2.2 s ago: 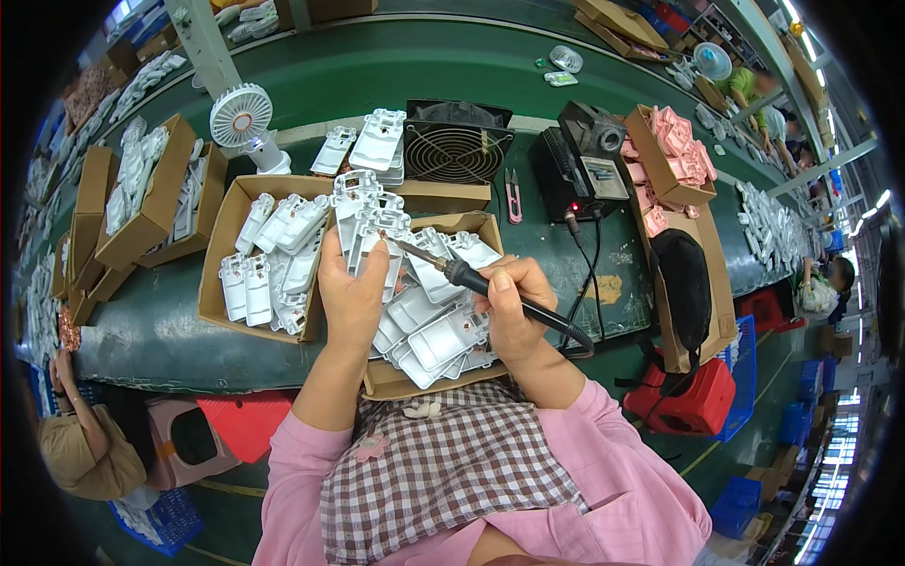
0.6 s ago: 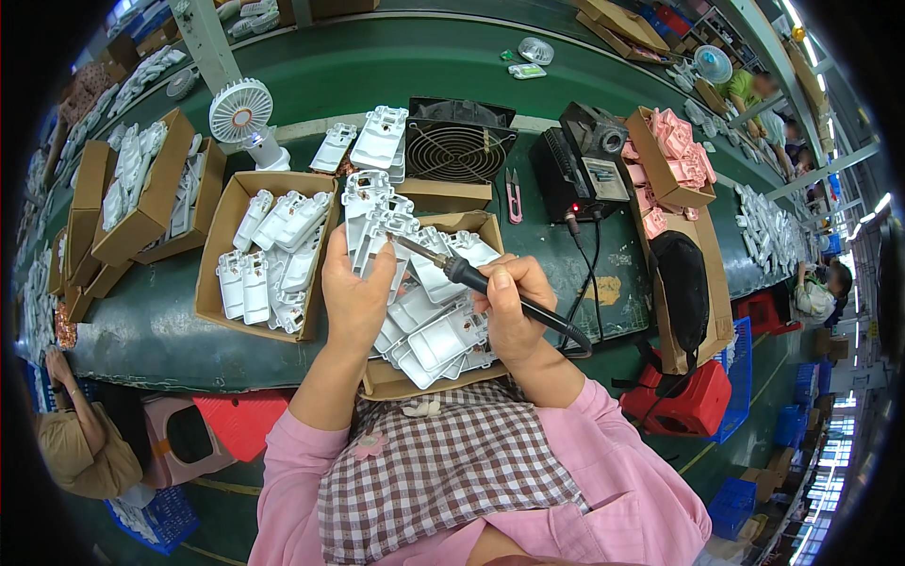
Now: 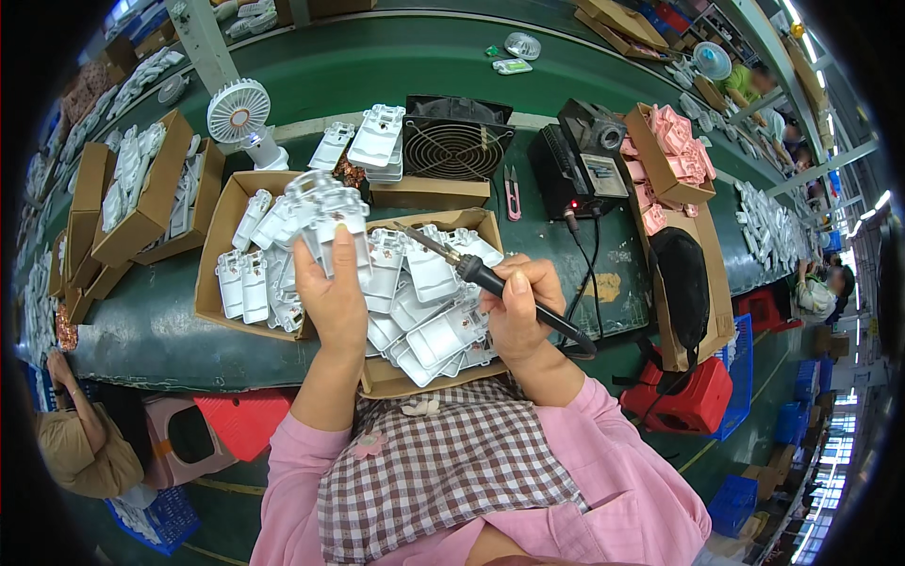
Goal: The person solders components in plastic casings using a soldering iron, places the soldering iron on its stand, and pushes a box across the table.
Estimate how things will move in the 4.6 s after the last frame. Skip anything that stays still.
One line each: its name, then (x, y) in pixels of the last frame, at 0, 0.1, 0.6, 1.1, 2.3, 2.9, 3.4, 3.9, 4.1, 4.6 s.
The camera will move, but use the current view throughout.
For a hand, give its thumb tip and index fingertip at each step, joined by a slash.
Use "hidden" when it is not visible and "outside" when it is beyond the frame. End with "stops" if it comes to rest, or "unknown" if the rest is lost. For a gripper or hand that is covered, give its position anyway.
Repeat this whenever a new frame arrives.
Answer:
small stack of white plastic casings: (328, 215) (354, 222) (372, 226) (372, 226) (371, 228) (371, 237) (377, 239) (380, 240) stops
left hand: (347, 233)/(333, 220) (359, 235)/(350, 220) (378, 245)/(368, 228) (379, 245)/(368, 229) (382, 247)/(373, 231) (375, 245)/(377, 233) (378, 239)/(381, 232) (381, 241)/(384, 235) stops
right hand: (515, 277)/(502, 277) (513, 281)/(500, 280) (497, 277)/(488, 279) (493, 277)/(486, 281) (510, 281)/(499, 281) (508, 285)/(498, 279) (495, 275)/(487, 277) stops

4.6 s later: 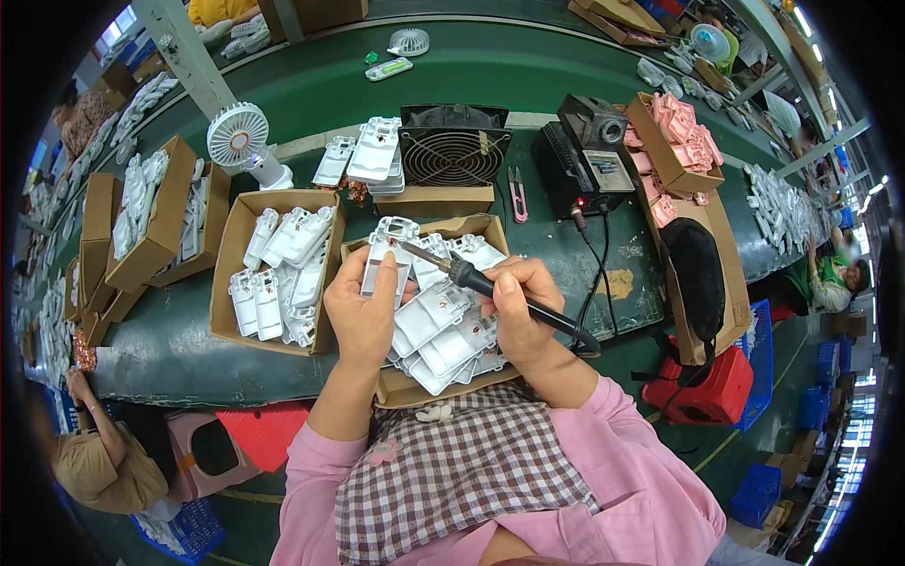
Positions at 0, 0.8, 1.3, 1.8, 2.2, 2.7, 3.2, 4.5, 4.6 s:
black soldering iron: (489, 287) (507, 281) (501, 285) (495, 288) (496, 286) (497, 288) (495, 286) stops
thick stack of white plastic casings: (298, 236) (298, 236) (295, 234) (273, 233) (272, 228) (259, 216) (309, 226) (266, 289) (265, 288)
left hand: (390, 256)/(394, 251) (389, 267)/(384, 261) (279, 243)/(268, 230) (260, 242)/(249, 225) (280, 232)/(273, 225) (268, 221)/(268, 216) (321, 231)/(304, 210) (279, 309)/(234, 291) (278, 308)/(234, 291)
right hand: (502, 278)/(493, 281) (528, 278)/(514, 276) (513, 275)/(502, 278) (501, 275)/(493, 282) (500, 272)/(493, 275) (497, 274)/(489, 278) (499, 270)/(493, 277) (512, 266)/(502, 274) (512, 266)/(502, 274)

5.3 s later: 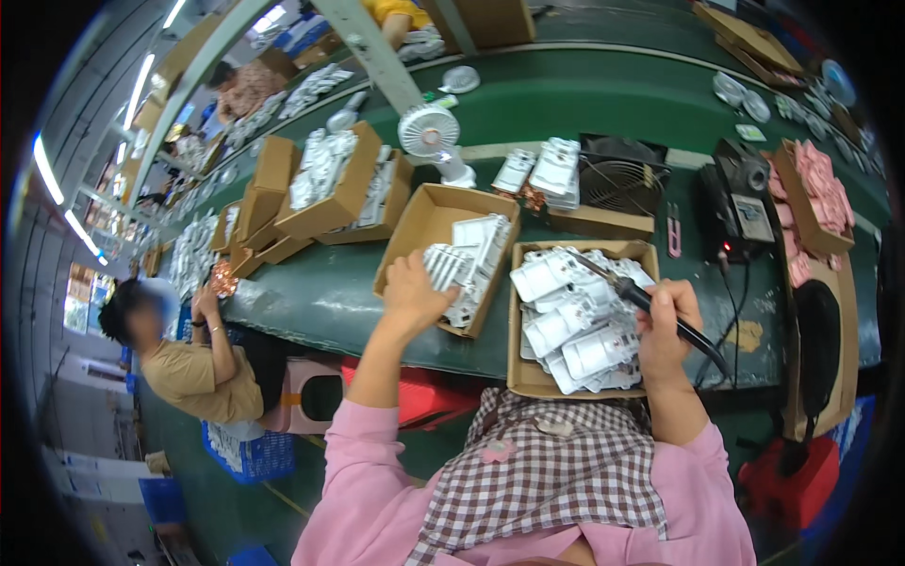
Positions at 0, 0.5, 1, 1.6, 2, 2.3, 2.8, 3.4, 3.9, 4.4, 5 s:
black soldering iron: (645, 301) (647, 305) (664, 305) (648, 322) (645, 317) (645, 317) (647, 317) (647, 316) (646, 316) (659, 321) (658, 317)
thick stack of white plastic casings: (447, 269) (410, 253) (506, 248) (543, 249) (543, 248) (543, 249) (544, 249) (548, 251) (547, 251) (557, 250) (552, 239)
left hand: (453, 290)/(420, 255) (422, 273)/(411, 245) (524, 272)/(506, 229) (569, 272)/(539, 231) (569, 271)/(543, 232) (569, 273)/(543, 232) (570, 274)/(546, 235) (572, 277)/(543, 232) (573, 279)/(540, 230) (576, 277)/(556, 235) (563, 251)/(548, 226)
right hand: (661, 293)/(653, 299) (660, 292)/(650, 298) (683, 300)/(669, 298) (638, 316)/(654, 315) (639, 306)/(651, 312) (640, 306)/(650, 314) (644, 306)/(653, 314) (645, 306)/(651, 314) (644, 305)/(650, 313) (669, 325)/(673, 321) (660, 318)/(667, 315)

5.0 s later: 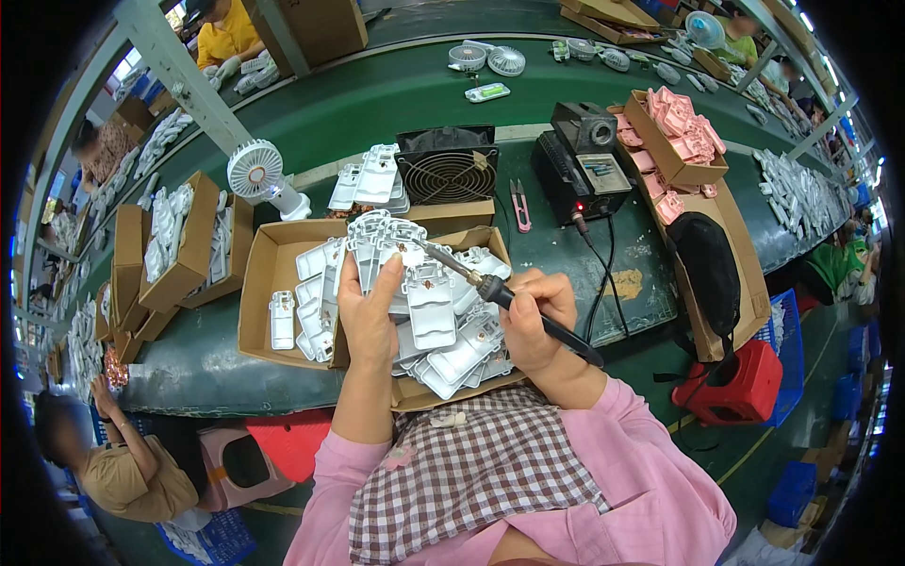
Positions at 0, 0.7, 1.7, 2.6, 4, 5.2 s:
thick stack of white plastic casings: (383, 250) (325, 267) (367, 263) (370, 266) (379, 250) (367, 254)
left hand: (396, 261)/(378, 238) (339, 271)/(301, 264) (389, 272)/(349, 253) (394, 277)/(352, 254) (392, 265)/(374, 242) (394, 271)/(358, 251)
right hand: (513, 300)/(520, 294) (506, 296)/(514, 297) (494, 293)/(503, 296) (502, 289)/(510, 295) (519, 297)/(525, 299) (491, 292)/(503, 299)

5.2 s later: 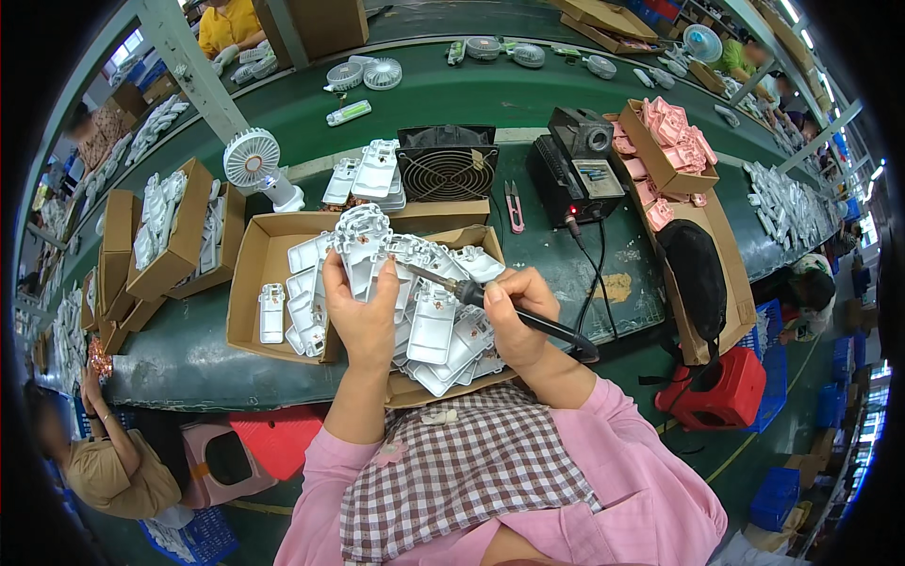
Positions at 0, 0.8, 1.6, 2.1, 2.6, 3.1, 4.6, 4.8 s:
thick stack of white plastic casings: (363, 248) (372, 250) (360, 247) (380, 254) (382, 254) (389, 254) (396, 255) (397, 255)
left hand: (390, 265)/(354, 245) (396, 270)/(362, 242) (373, 256)/(353, 241) (393, 266)/(377, 247) (395, 267)/(380, 245) stops
right hand: (488, 289)/(498, 296) (490, 290)/(499, 294) (512, 294)/(519, 299) (497, 291)/(505, 296) stops

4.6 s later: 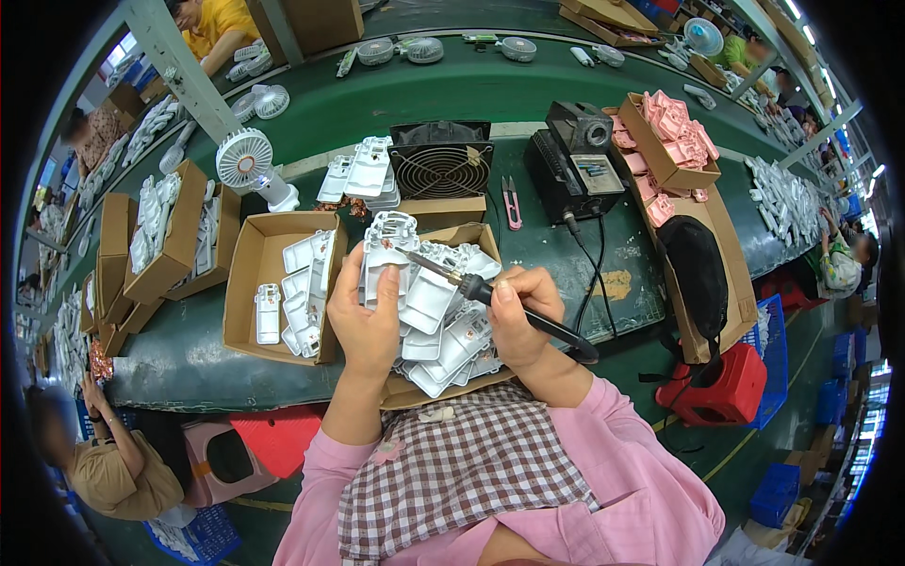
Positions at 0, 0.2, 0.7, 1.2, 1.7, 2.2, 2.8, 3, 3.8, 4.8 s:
black soldering iron: (495, 299) (495, 299) (496, 299) (494, 297) (501, 297) (502, 298) (489, 304) (488, 304) (490, 300) (511, 288)
thick stack of white plastic casings: (389, 255) (390, 255) (392, 257) (396, 259) (386, 257) (352, 258) (378, 268) (378, 269) (383, 272) (373, 269)
left hand: (394, 268)/(372, 243) (395, 270)/(376, 244) (396, 271)/(377, 246) (400, 274)/(381, 245) (393, 274)/(374, 250) (365, 264)/(350, 239) (385, 266)/(390, 257) (385, 265)/(391, 258) (388, 268)/(392, 259) (373, 268)/(364, 248)
right hand: (498, 287)/(506, 293) (496, 287)/(504, 294) (497, 287)/(504, 293) (496, 285)/(504, 292) (506, 286)/(510, 292) (511, 291)/(516, 294) (490, 291)/(498, 298) (485, 291)/(493, 298) (493, 288)/(499, 296) (521, 275)/(524, 285)

